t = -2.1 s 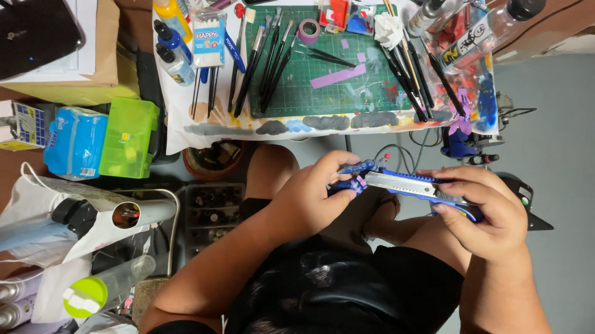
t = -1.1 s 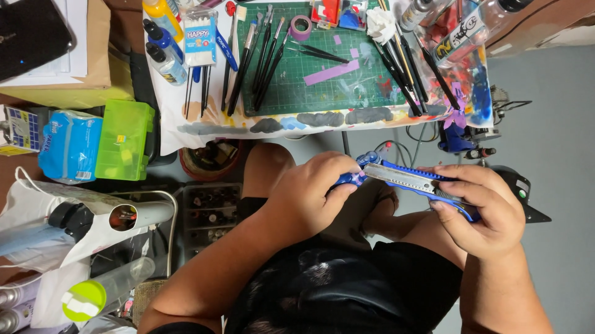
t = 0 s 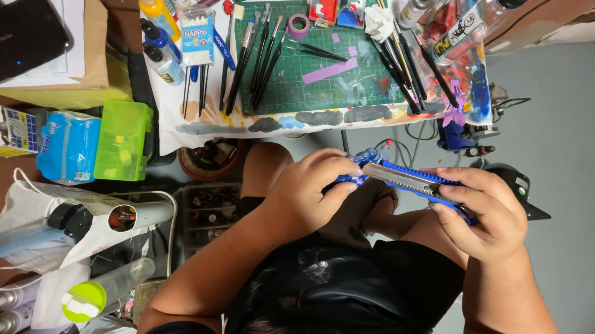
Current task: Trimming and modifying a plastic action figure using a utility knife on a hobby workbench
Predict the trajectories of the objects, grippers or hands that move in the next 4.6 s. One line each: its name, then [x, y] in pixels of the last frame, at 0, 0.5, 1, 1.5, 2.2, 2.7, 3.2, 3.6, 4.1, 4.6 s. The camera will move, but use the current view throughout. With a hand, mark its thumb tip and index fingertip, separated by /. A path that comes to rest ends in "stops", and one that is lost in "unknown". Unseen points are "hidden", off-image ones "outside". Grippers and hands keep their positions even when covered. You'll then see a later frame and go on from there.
blue utility knife: [418, 185] [419, 185] [419, 186] [419, 186] [416, 191] [416, 194] [425, 190] [424, 189] [409, 214] [401, 208]
blue action figure: [354, 174] [355, 175] [354, 175] [354, 176] [354, 177] [354, 178] [354, 178] [353, 176] [341, 221] [354, 225]
left hand: [349, 183]/[357, 172] [349, 185]/[359, 171] [350, 183]/[357, 172] [349, 184]/[357, 172] [348, 184]/[355, 175] [349, 185]/[356, 176] [350, 186]/[357, 178] [348, 190]/[353, 155] [334, 232]/[345, 212] [357, 237]/[349, 222]
right hand: [437, 202]/[446, 190] [439, 204]/[446, 192] [439, 203]/[447, 192] [437, 204]/[446, 193] [436, 211]/[443, 198] [435, 218]/[443, 204] [440, 208]/[449, 190] [439, 205]/[449, 188] [418, 229]/[436, 205] [419, 215]/[411, 193]

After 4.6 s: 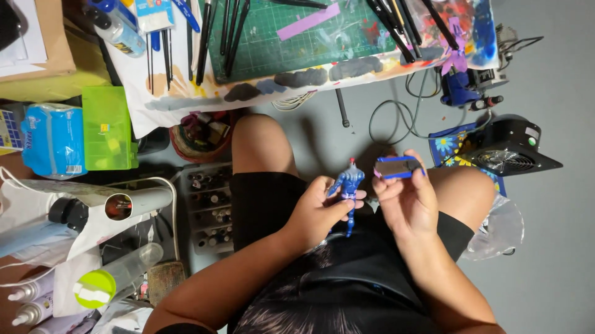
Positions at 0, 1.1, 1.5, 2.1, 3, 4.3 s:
blue utility knife: [398, 168] [367, 151] [374, 146] [401, 152] [419, 188] [424, 193]
blue action figure: [350, 191] [366, 212] [369, 203] [362, 195] [361, 203] [365, 205]
left hand: [354, 203]/[345, 188] [356, 199]/[356, 211] [374, 221]/[368, 197] [365, 209]/[369, 194] [364, 210]/[372, 194] [365, 200]/[379, 212]
right hand: [418, 173]/[408, 150] [384, 158]/[399, 141] [391, 152]/[410, 135] [425, 161]/[435, 137] [430, 191]/[446, 171] [432, 199]/[451, 175]

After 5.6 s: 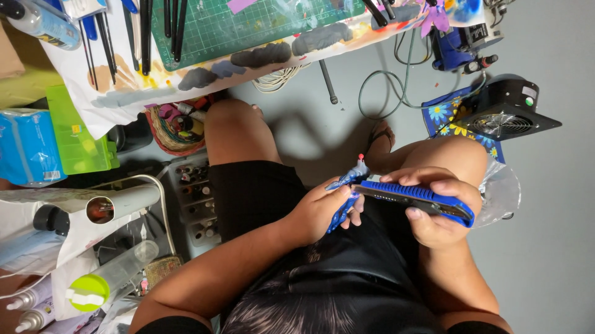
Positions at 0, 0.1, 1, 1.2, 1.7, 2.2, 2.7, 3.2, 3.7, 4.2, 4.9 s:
blue utility knife: [412, 197] [413, 196] [416, 190] [420, 200] [424, 49] outside stops
blue action figure: [349, 193] [348, 193] [351, 187] [349, 182] [319, 171] [314, 158] [317, 144] [339, 137] [341, 137] stops
left hand: [348, 186]/[362, 190] [349, 187]/[362, 188] [348, 191]/[356, 185] [344, 187]/[351, 192] [316, 160]/[338, 167] [318, 164]/[335, 143] [320, 164]/[323, 138] [340, 155]/[343, 121] [343, 153]/[346, 121] [345, 157]/[351, 127] [344, 155]/[350, 123]
right hand: [408, 210]/[437, 188] [412, 206]/[440, 183] [411, 195]/[442, 173] [419, 203]/[447, 187] [432, 57]/[473, 47] [334, 0]/outside [353, 49]/[353, 55] [350, 142]/[354, 137] [350, 143]/[354, 144] [354, 140]/[359, 142] [349, 142]/[354, 144]

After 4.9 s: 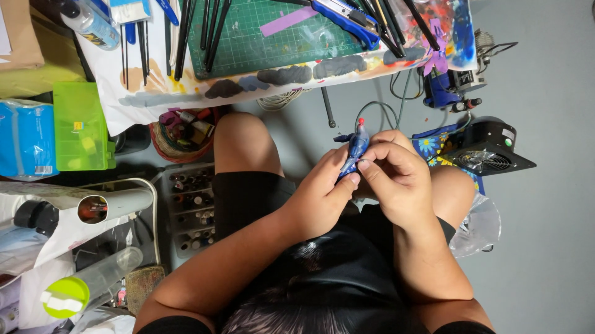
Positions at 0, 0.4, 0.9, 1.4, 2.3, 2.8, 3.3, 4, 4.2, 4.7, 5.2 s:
blue action figure: [354, 158] [355, 157] [353, 157] [350, 159] [351, 159] [350, 159] [351, 161] [349, 168] [350, 171] [348, 171] [348, 164]
left hand: [353, 172]/[360, 143] [351, 166]/[361, 146] [347, 158]/[358, 155] [345, 158]/[357, 154] [346, 159]/[359, 159] [345, 157]/[358, 157] [347, 159]/[360, 156] [347, 160]/[368, 167] [346, 162]/[368, 172] [343, 169]/[365, 174] [344, 157]/[357, 167]
right hand: [359, 160]/[364, 163] [359, 161]/[363, 164] [358, 162]/[363, 164] [362, 161]/[359, 163] [357, 163]/[362, 165] [356, 162]/[360, 167] [359, 163]/[363, 168] [373, 169]/[377, 172] [375, 175]/[379, 178] [366, 173]/[380, 164] [358, 161]/[383, 145]

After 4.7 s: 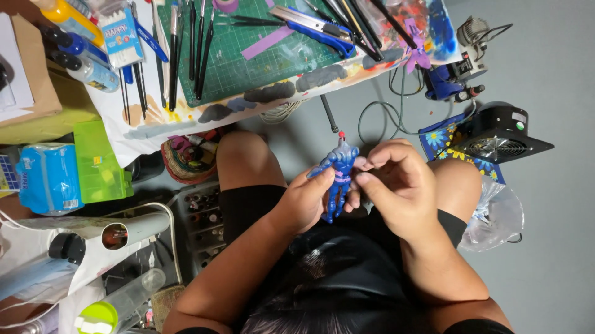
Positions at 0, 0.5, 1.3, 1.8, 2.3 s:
blue action figure: [339, 176] [339, 169] [365, 180] [372, 184] [369, 174]
left hand: [334, 174]/[357, 177] [335, 163]/[349, 171] [357, 174]/[370, 176] [373, 191]/[385, 176] [378, 193]/[372, 161]
right hand: [351, 176]/[363, 166] [346, 165]/[368, 148] [374, 177]/[371, 140] [383, 183]/[374, 147] [376, 175]/[369, 138]

